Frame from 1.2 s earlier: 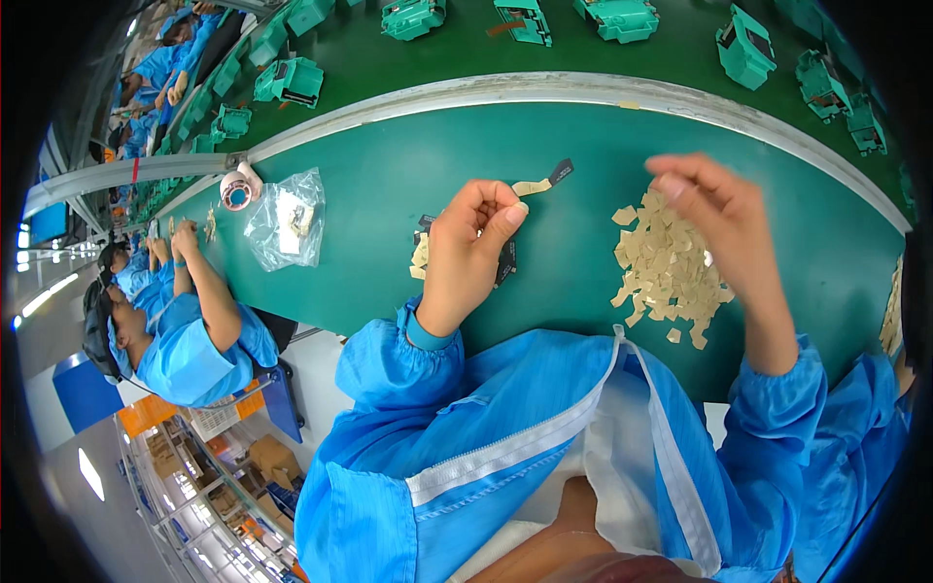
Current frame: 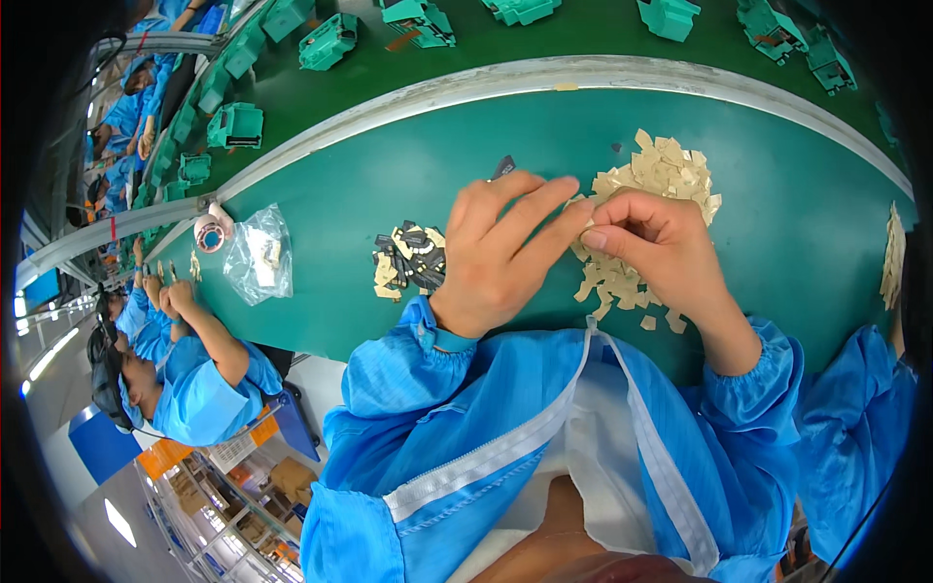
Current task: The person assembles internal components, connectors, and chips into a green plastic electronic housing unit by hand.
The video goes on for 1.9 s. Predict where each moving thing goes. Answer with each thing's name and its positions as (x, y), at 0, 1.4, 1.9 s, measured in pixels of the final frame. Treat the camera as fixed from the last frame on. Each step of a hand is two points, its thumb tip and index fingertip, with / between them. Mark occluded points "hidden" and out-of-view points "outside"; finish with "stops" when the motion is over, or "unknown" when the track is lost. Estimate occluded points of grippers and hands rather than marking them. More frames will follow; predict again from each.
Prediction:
left hand: (551, 220)/(573, 201) (580, 240)/(587, 222) (579, 241)/(590, 238)
right hand: (591, 235)/(590, 233) (621, 256)/(606, 224) (629, 269)/(613, 237)

